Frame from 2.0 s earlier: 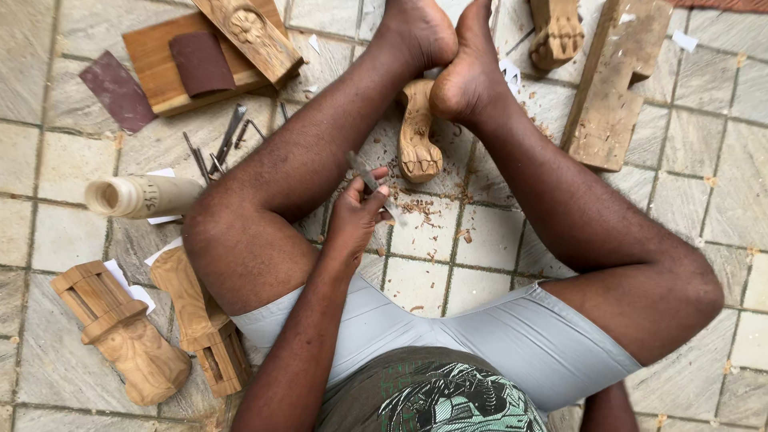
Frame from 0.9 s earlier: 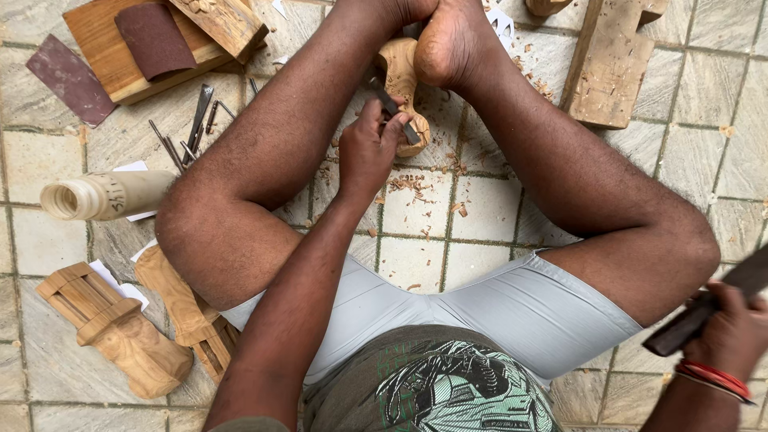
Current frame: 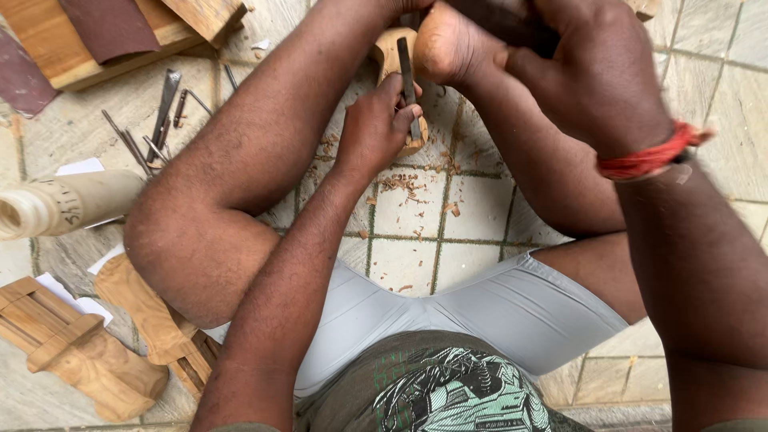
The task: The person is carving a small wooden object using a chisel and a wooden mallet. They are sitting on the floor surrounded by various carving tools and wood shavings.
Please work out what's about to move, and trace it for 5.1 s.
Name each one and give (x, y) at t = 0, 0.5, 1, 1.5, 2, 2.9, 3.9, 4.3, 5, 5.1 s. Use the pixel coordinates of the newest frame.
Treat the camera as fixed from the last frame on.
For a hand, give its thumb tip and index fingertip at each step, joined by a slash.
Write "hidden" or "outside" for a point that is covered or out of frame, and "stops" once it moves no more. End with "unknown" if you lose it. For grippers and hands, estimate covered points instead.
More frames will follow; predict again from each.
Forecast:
flat steel chisel: (409, 88) (417, 102) (416, 97) (404, 93) (419, 80) (438, 89) (380, 97) (389, 90) (393, 102) (386, 93)
dark wooden mallet block: (510, 22) (470, 50) (490, 35) (521, 53) (566, 128) (574, 54) (490, 54) (470, 35) (426, 61) (450, 50)
left hand: (419, 112)/(411, 99) (426, 112)/(417, 95) (425, 115)/(416, 102) (416, 106)/(410, 97) (424, 101)/(423, 84) (427, 110)/(435, 97) (390, 110)/(374, 101) (397, 112)/(380, 103) stops
right hand: (494, 59)/(508, 12) (514, 91)/(504, 18) (524, 99)/(534, 15) (546, 141)/(569, 52) (563, 174)/(582, 119) (544, 99)/(574, 37) (469, 102)/(506, 21) (441, 82)/(441, 24) (478, 115)/(461, 36) (489, 113)/(491, 25)

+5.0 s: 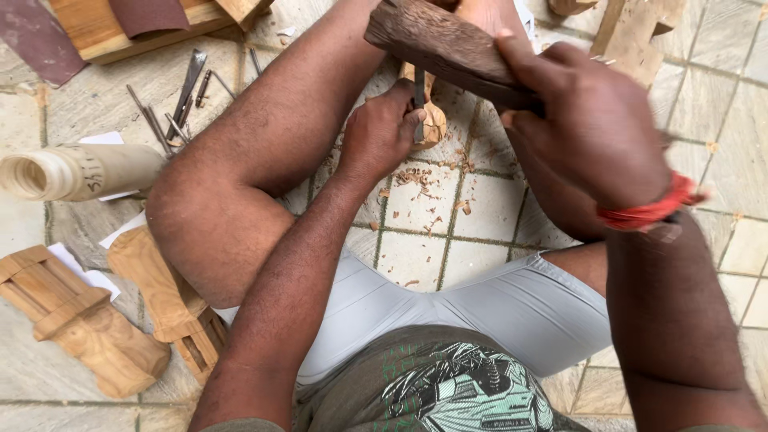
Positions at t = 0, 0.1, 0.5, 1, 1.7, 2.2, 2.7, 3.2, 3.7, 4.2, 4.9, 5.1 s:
flat steel chisel: (419, 98) (413, 88) (419, 84) (445, 78) (437, 85) (443, 86) (439, 102) (394, 152) (393, 141) (375, 216) stops
dark wooden mallet block: (468, 58) (494, 48) (546, 61) (576, 65) (525, 69) (564, 70) (517, 71) (666, 128) (661, 108) (642, 112) (604, 135) (608, 195)
thin dark steel chisel: hidden hidden hidden hidden hidden hidden hidden hidden hidden hidden (203, 86) (231, 68)
left hand: (422, 107)/(415, 96) (421, 104)/(409, 95) (424, 101)/(414, 84) (443, 96)/(444, 87) (442, 99)/(441, 88) (442, 103)/(442, 92) (438, 114)/(437, 100) (397, 174)/(390, 168) (389, 165)/(379, 158) (115, 261)/(95, 241) (256, 123)/(244, 114) (275, 88)/(268, 86)
right hand: (513, 115)/(507, 36) (524, 114)/(538, 28) (534, 114)/(573, 25) (545, 101)/(590, 23) (530, 125)/(561, 49) (535, 119)/(570, 57) (538, 144)/(560, 72) (627, 150)/(628, 135) (639, 124)/(625, 126) outside outside outside

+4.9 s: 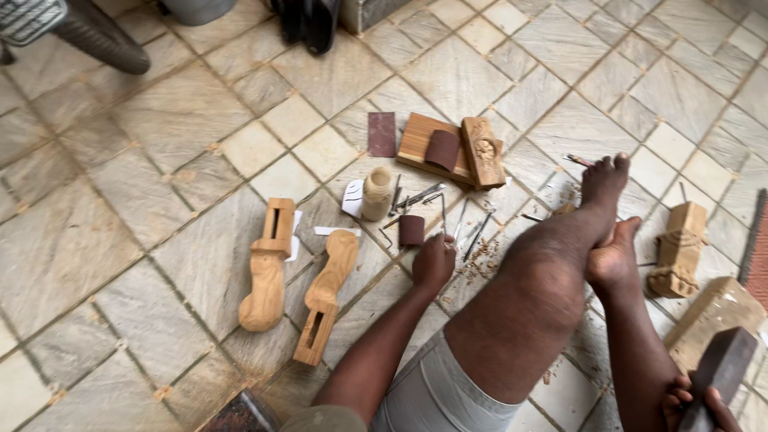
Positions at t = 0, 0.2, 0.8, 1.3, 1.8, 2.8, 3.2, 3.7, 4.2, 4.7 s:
dark wooden mallet block: (716, 378) (717, 424) (701, 388) (677, 397) (659, 391) (606, 289) (611, 283) (611, 302) (628, 317) (636, 310)
thin dark steel chisel: (443, 220) (453, 221) (422, 188) (537, 266) (543, 281) (538, 297) (542, 295) (547, 303) (549, 292) (551, 293)
left hand: (455, 252)/(450, 244) (469, 243)/(465, 241) (659, 155)/(643, 167) (558, 286)/(552, 270) (550, 296)/(545, 285) (544, 302)/(543, 283) (544, 304)/(542, 287) (544, 307)/(549, 294) stops
right hand: (646, 217)/(573, 213) (665, 241)/(597, 226) (681, 396)/(695, 369) (658, 421)/(687, 391) (634, 419)/(665, 390) (625, 347)/(640, 304) (628, 344)/(650, 307) (625, 368)/(650, 329) (632, 377)/(667, 344) (633, 362)/(671, 334)

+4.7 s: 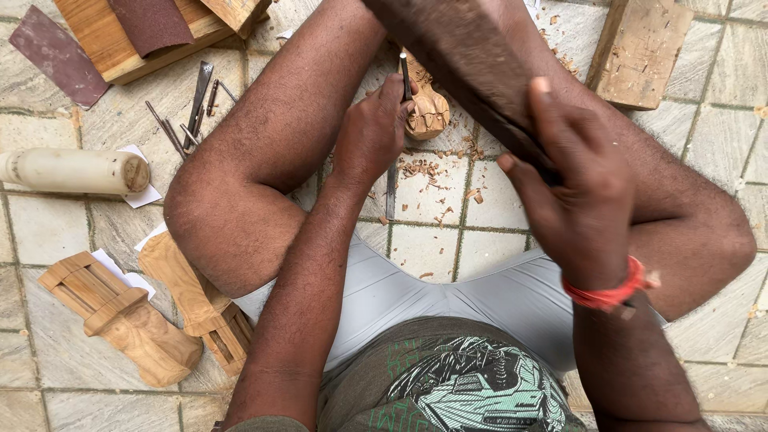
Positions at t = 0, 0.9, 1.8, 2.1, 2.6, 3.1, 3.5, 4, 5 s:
dark wooden mallet block: (474, 74) (490, 84) (507, 90) (537, 97) (502, 87) (466, 83) (498, 93) (519, 96) (519, 100)
thin dark steel chisel: (406, 82) (402, 83) (408, 89) (394, 84) (406, 82) (415, 93) (405, 84) (416, 87) (439, 89)
left hand: (410, 104)/(407, 87) (413, 104)/(403, 88) (419, 105)/(413, 95) (409, 99)/(399, 82) (416, 102)/(407, 80) (419, 108)/(410, 78) (419, 100)/(412, 85) (422, 106)/(418, 86) (420, 108)/(429, 92)
right hand: (500, 158)/(531, 87) (513, 174)/(550, 102) (513, 180)/(561, 108) (532, 181)/(582, 114) (513, 171)/(552, 101) (510, 166)/(528, 92) (532, 184)/(572, 104) (536, 182)/(584, 113) (528, 179)/(567, 117)

